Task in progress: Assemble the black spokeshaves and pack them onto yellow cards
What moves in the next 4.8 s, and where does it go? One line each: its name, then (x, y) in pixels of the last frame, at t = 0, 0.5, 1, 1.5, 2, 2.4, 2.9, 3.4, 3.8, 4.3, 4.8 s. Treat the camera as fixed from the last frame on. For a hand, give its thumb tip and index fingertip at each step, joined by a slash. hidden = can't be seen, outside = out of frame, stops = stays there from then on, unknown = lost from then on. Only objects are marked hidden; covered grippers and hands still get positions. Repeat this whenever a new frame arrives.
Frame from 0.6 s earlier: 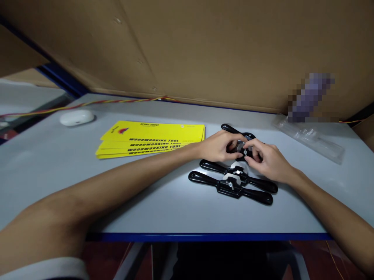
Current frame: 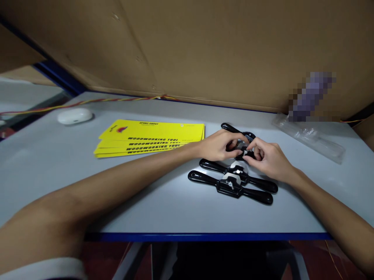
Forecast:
right hand: (245, 157)/(248, 153) (244, 154)/(252, 159) (246, 158)/(249, 158) (243, 154)/(250, 155) (246, 157)/(249, 157) (245, 154)/(251, 156) (251, 157)/(239, 154) (255, 154)/(244, 152) (254, 154)/(243, 158) (255, 152)/(239, 149) (256, 151)/(247, 153)

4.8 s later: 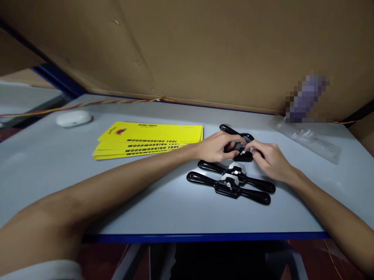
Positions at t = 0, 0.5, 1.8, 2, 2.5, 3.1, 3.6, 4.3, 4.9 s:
left hand: (237, 153)/(245, 147) (237, 153)/(246, 147) (235, 152)/(244, 149) (231, 151)/(243, 150) (237, 152)/(244, 148) (237, 153)/(243, 149) (238, 153)/(245, 149) (238, 152)/(244, 149) (240, 139)/(244, 142)
right hand: (253, 152)/(245, 154) (252, 158)/(249, 163) (248, 155)/(237, 154) (244, 157)/(241, 155) (244, 156)/(253, 159) (247, 159)/(245, 154) (242, 156)/(246, 154) (240, 154)/(246, 154) (262, 154)/(263, 154)

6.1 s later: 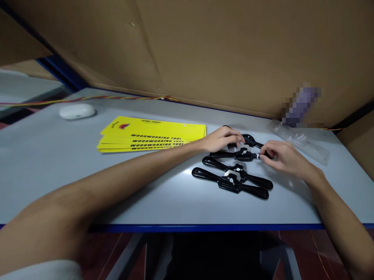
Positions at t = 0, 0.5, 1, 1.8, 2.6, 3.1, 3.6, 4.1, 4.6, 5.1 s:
flat steel spokeshave blade: hidden hidden hidden hidden (235, 140) (219, 137) (230, 141) (240, 136) (245, 136) (248, 136)
small silver thumbscrew: (258, 156) (258, 142) (278, 135) hidden hidden hidden hidden hidden hidden hidden
left hand: (240, 138)/(244, 145) (237, 140)/(242, 147) (239, 142)/(234, 149) (240, 143)/(234, 150) (243, 141)/(233, 144) (230, 109)/(231, 119) (234, 97)/(238, 118) (242, 109)/(242, 122) (241, 135)/(242, 134) (240, 138)/(241, 137)
right hand: (262, 156)/(263, 158) (262, 138)/(260, 141) (280, 131)/(284, 130) (259, 146)/(249, 142) (250, 144)/(245, 144) (250, 137)/(249, 141) (243, 148)/(232, 147) (246, 143)/(243, 148) (251, 139)/(249, 142) (261, 132)/(252, 134)

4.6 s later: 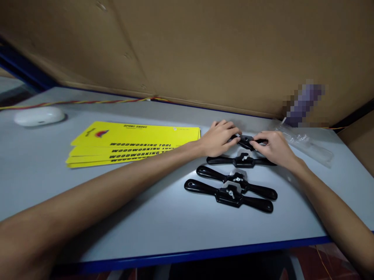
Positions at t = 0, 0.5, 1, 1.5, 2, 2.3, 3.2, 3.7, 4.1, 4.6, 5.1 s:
small silver thumbscrew: hidden hidden hidden hidden hidden hidden (256, 139) (247, 142) stops
left hand: (239, 138)/(240, 136) (239, 141)/(240, 139) (240, 143)/(244, 134) (239, 143)/(244, 136) (240, 142)/(244, 137) (241, 144)/(242, 137) stops
right hand: (251, 141)/(249, 145) (261, 134)/(252, 136) (251, 142)/(244, 135) (246, 146)/(250, 139) (254, 139)/(250, 135) (268, 137)/(257, 133) (255, 140)/(250, 139) (249, 141)/(245, 141) (250, 145)/(243, 144) (248, 144)/(245, 147) (249, 146)/(245, 149)

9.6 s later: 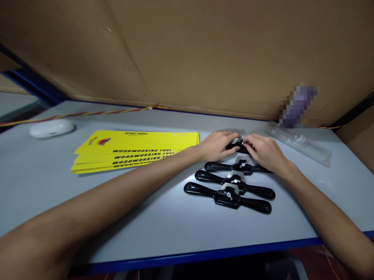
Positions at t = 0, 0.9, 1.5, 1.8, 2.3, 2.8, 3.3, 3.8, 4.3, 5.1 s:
right hand: (246, 144)/(244, 147) (244, 148)/(246, 153) (247, 148)/(239, 144) (248, 150)/(246, 147) (244, 152)/(242, 154) (248, 152)/(245, 153) (249, 153)/(244, 151) (249, 152)/(238, 144) (246, 149)/(241, 146) (257, 142)/(255, 130)

